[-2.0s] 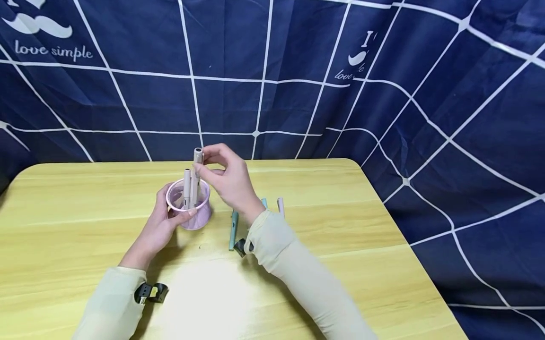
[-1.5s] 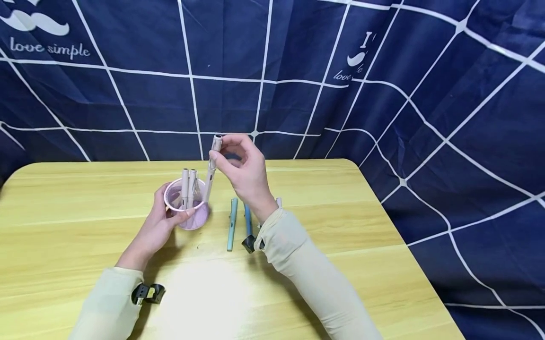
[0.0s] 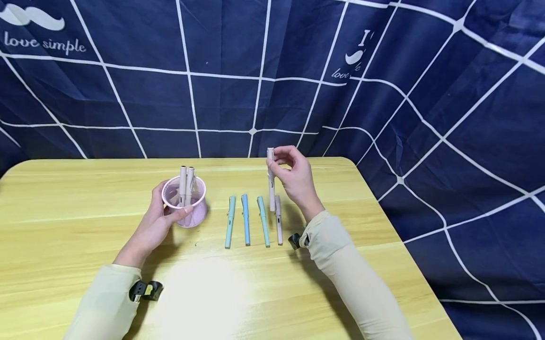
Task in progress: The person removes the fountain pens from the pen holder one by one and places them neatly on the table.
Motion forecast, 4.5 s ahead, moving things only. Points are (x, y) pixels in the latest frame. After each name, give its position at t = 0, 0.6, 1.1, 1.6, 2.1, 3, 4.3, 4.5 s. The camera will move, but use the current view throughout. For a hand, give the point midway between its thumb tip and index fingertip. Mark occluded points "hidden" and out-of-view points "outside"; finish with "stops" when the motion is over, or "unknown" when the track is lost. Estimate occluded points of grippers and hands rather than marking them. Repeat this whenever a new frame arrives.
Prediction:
pale pink fountain pen: (272, 180) (288, 189) (298, 198) (302, 212) (300, 218) (297, 221) stops
right hand: (279, 156) (295, 166) (305, 177) (305, 194) (304, 200) (301, 205) (306, 194) (299, 187)

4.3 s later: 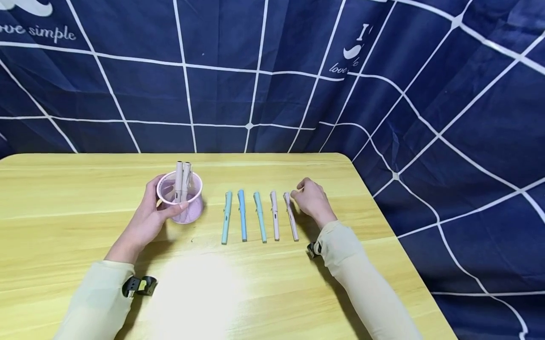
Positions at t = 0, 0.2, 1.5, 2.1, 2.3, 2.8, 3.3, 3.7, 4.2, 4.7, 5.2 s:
pale pink fountain pen: (185, 186) (185, 186) (185, 186) (184, 187) (184, 187) (187, 185) (189, 181) (188, 176) (195, 169) (204, 159) (218, 157)
right hand: (303, 190) (296, 183) (200, 164) (194, 167) (191, 167) (196, 164) (198, 158) (197, 153) (204, 144) (214, 132) (230, 130)

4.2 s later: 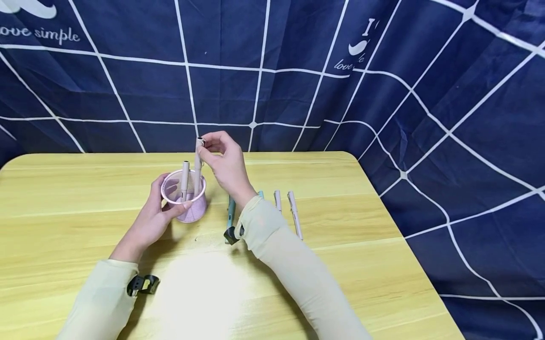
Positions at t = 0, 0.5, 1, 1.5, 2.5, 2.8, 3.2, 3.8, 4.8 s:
pale pink fountain pen: (198, 169) (205, 159) (219, 157) (245, 160) (280, 169) (286, 173) (299, 178) (307, 189) (311, 212)
right hand: (206, 143) (216, 132) (232, 130) (257, 133) (288, 141) (296, 146) (307, 150) (313, 164) (314, 189)

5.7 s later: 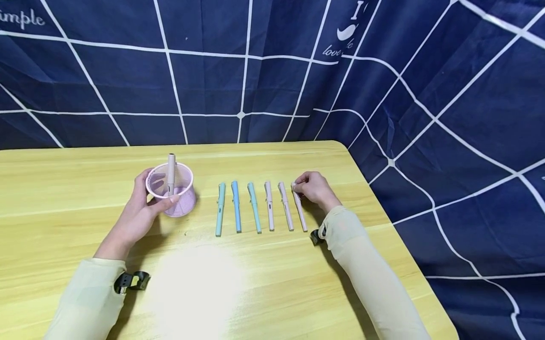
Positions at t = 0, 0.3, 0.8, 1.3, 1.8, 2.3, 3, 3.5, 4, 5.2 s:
pale pink fountain pen: (171, 178) (171, 178) (171, 178) (171, 178) (171, 178) (171, 178) (171, 178) (171, 178) (169, 178) (177, 166)
right hand: (303, 185) (303, 185) (305, 185) (305, 186) (306, 186) (301, 169) (210, 162) (184, 153) (175, 158) (188, 142)

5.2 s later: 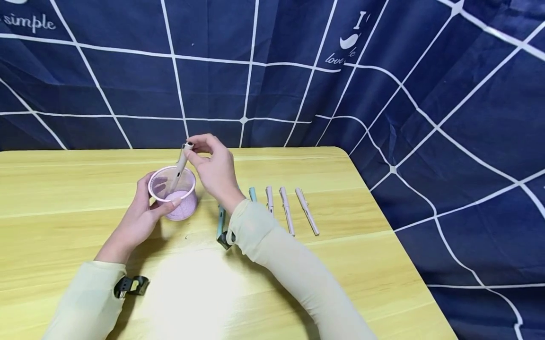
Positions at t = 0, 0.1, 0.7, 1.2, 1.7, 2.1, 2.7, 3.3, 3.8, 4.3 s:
pale pink fountain pen: (180, 169) (181, 167) (198, 154) (223, 157) (241, 161) (256, 167) (273, 173) (289, 176) (302, 179) (313, 186)
right hand: (192, 145) (193, 143) (214, 128) (240, 128) (257, 131) (269, 136) (284, 140) (300, 145) (314, 150) (321, 157)

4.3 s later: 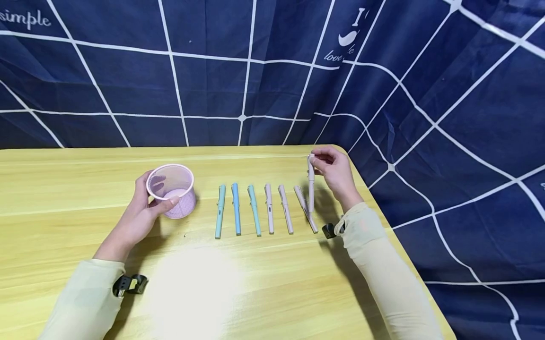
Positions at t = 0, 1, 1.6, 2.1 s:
pale pink fountain pen: (312, 184) (326, 199) (322, 206) (321, 206)
right hand: (320, 155) (328, 175) (321, 183) (320, 184)

